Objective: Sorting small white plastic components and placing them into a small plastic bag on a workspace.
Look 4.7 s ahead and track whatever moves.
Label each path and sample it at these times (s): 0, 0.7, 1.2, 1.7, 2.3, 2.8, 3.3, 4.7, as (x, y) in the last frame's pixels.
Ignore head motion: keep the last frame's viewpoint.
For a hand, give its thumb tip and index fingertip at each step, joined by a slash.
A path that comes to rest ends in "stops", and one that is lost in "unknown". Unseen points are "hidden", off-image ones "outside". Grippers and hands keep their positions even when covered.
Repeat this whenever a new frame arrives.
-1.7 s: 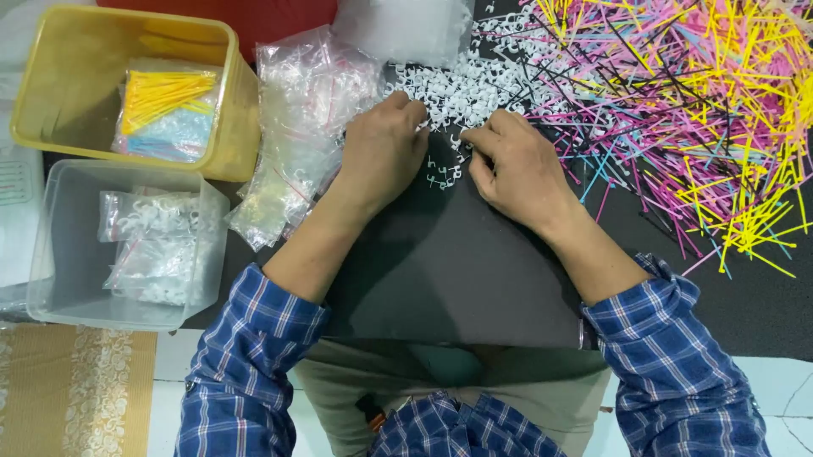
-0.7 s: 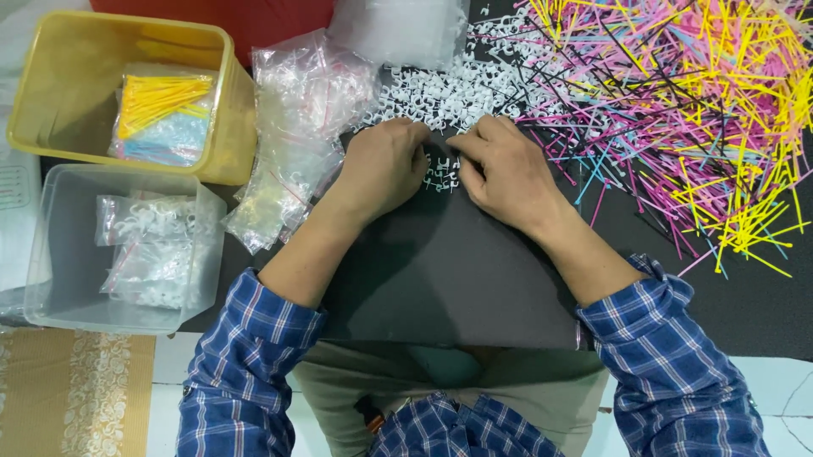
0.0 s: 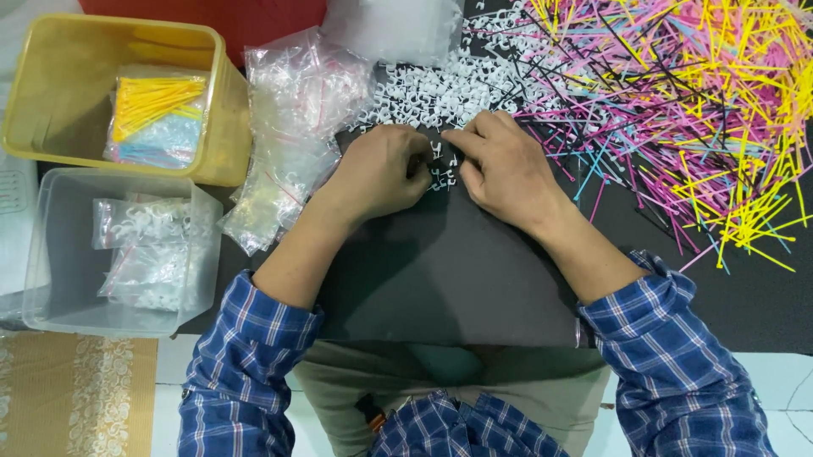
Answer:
small bunch of white plastic hooks: (442, 173) (446, 177) (446, 177) (446, 177) (446, 177) (446, 177) (446, 177) (442, 193)
left hand: (421, 172)/(421, 170) (403, 151)/(419, 138) (426, 163)/(440, 150) (437, 164)/(466, 145) (433, 162)/(449, 149) (431, 165)/(451, 153) (433, 169)/(456, 159) (420, 193)/(438, 176)
right hand: (468, 157)/(449, 143) (466, 150)/(444, 133) (494, 134)/(477, 124) (492, 160)/(496, 152) (493, 154)/(493, 151) (504, 154)/(504, 153) (493, 159)/(488, 155) (463, 192)/(452, 175)

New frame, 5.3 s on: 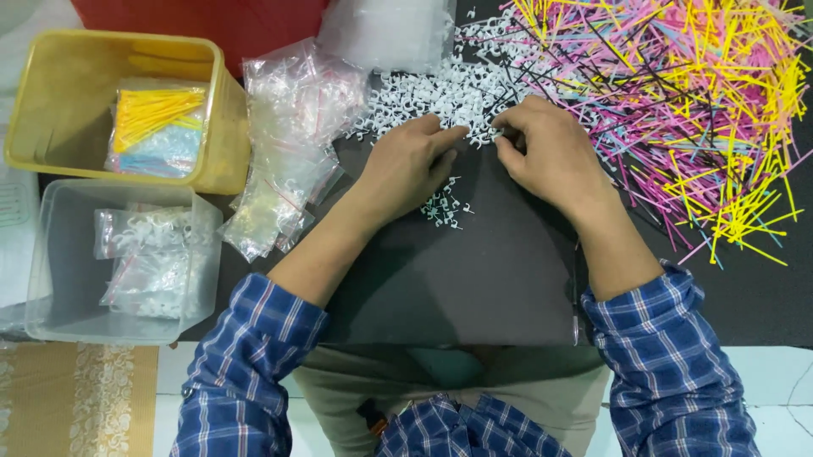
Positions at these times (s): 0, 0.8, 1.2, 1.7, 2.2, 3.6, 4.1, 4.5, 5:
left hand: (446, 152)/(464, 134) (423, 132)/(432, 124) (448, 147)/(452, 117) (436, 142)/(454, 125) (439, 159)/(460, 138) (430, 168)/(453, 152) (429, 172)/(445, 167) (434, 177)/(452, 166) (434, 180)/(454, 168)
right hand: (501, 143)/(496, 126) (489, 137)/(482, 124) (484, 138)/(473, 120) (485, 139)/(475, 123) (485, 143)/(476, 130) (485, 163)/(478, 145) (483, 167)/(472, 155) (525, 130)/(518, 123) (510, 143)/(496, 126)

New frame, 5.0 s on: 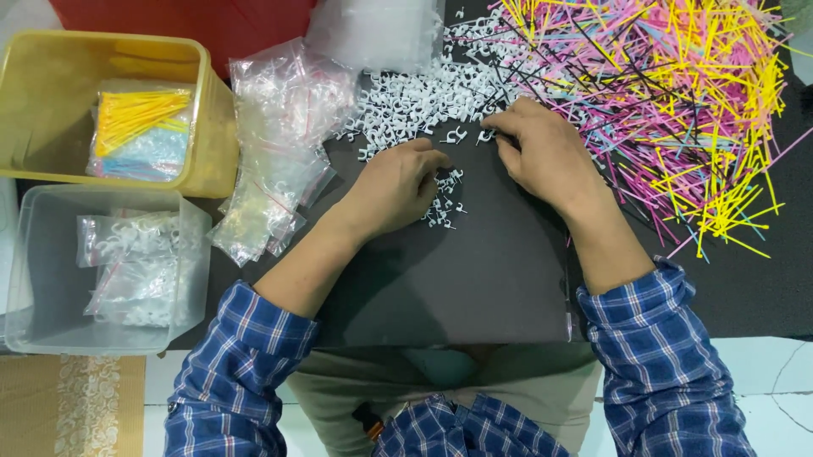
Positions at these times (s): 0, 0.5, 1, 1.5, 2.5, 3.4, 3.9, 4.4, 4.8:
small bunch of white plastic hooks: (442, 203) (442, 203) (442, 203) (442, 203) (442, 203) (449, 201) (429, 213) stops
left hand: (426, 179)/(446, 168) (456, 176)/(478, 154) (426, 158)/(438, 133) (421, 162)/(438, 137) (427, 172)/(443, 164) (445, 226)/(443, 197) (386, 154)/(391, 144) (374, 153)/(384, 137) (370, 153)/(382, 137)
right hand: (501, 142)/(487, 125) (501, 135)/(490, 122) (497, 137)/(486, 128) (485, 142)/(473, 132) (474, 162)/(469, 153) (452, 213)/(445, 188) (428, 169)/(428, 139) (435, 160)/(443, 127) (414, 164)/(409, 127)

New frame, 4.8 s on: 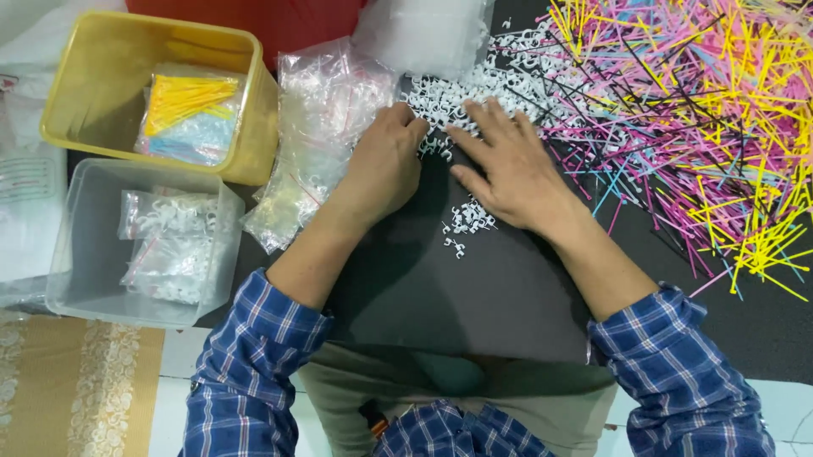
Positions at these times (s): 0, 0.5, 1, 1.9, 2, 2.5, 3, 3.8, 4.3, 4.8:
left hand: (404, 155)/(418, 140) (388, 152)/(396, 149) (384, 146)/(398, 144) (400, 166)/(409, 136) (407, 152)/(414, 129) (397, 148)/(406, 148) (404, 153)/(415, 151) (438, 146)/(452, 121) (422, 132)/(423, 128) (419, 141)/(422, 138)
right hand: (449, 170)/(447, 133) (443, 175)/(448, 144) (448, 167)/(460, 136) (421, 182)/(422, 144) (421, 185)/(422, 148) (425, 179)/(422, 143) (457, 154)/(446, 142) (488, 151)/(481, 132) (458, 146)/(450, 123) (455, 144)/(455, 123)

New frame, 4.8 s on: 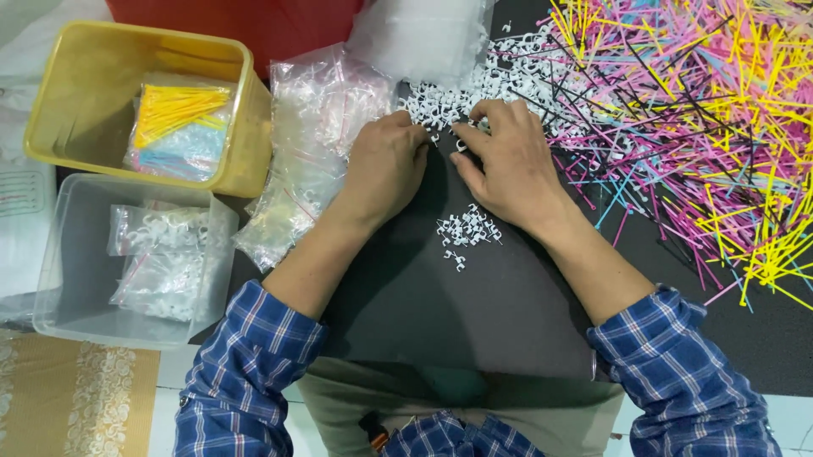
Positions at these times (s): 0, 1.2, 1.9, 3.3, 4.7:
left hand: (419, 150)/(422, 147) (445, 197)/(455, 190) (468, 257)/(467, 211) (456, 144)/(450, 143) (463, 158)/(483, 151)
right hand: (456, 154)/(455, 133) (499, 183)/(474, 167) (488, 238)/(487, 221) (491, 150)/(495, 119) (535, 146)/(532, 129)

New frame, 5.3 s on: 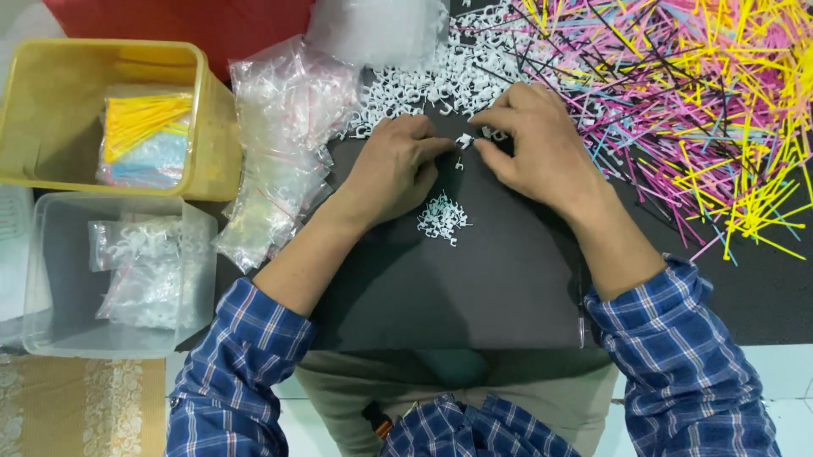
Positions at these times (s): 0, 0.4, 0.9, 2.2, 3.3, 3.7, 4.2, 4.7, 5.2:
stack of empty clear plastic bags: (377, 28) (377, 28) (377, 28) (377, 28) (377, 28) (377, 28) (377, 28) (377, 28) outside
left hand: (431, 160)/(457, 146) (429, 160)/(454, 145) (424, 162)/(462, 137) (438, 148)/(454, 131) (426, 140)/(448, 120) (423, 141)/(419, 135) (396, 120)/(397, 83) (413, 119)/(395, 67) (389, 104)/(364, 55)
right hand: (476, 142)/(471, 120) (468, 130)/(471, 128) (507, 103)/(508, 101) (492, 121)/(488, 102) (468, 139)/(465, 122) (457, 149)/(450, 141) (439, 113)/(444, 74) (427, 114)/(417, 70) (397, 57)/(388, 20)

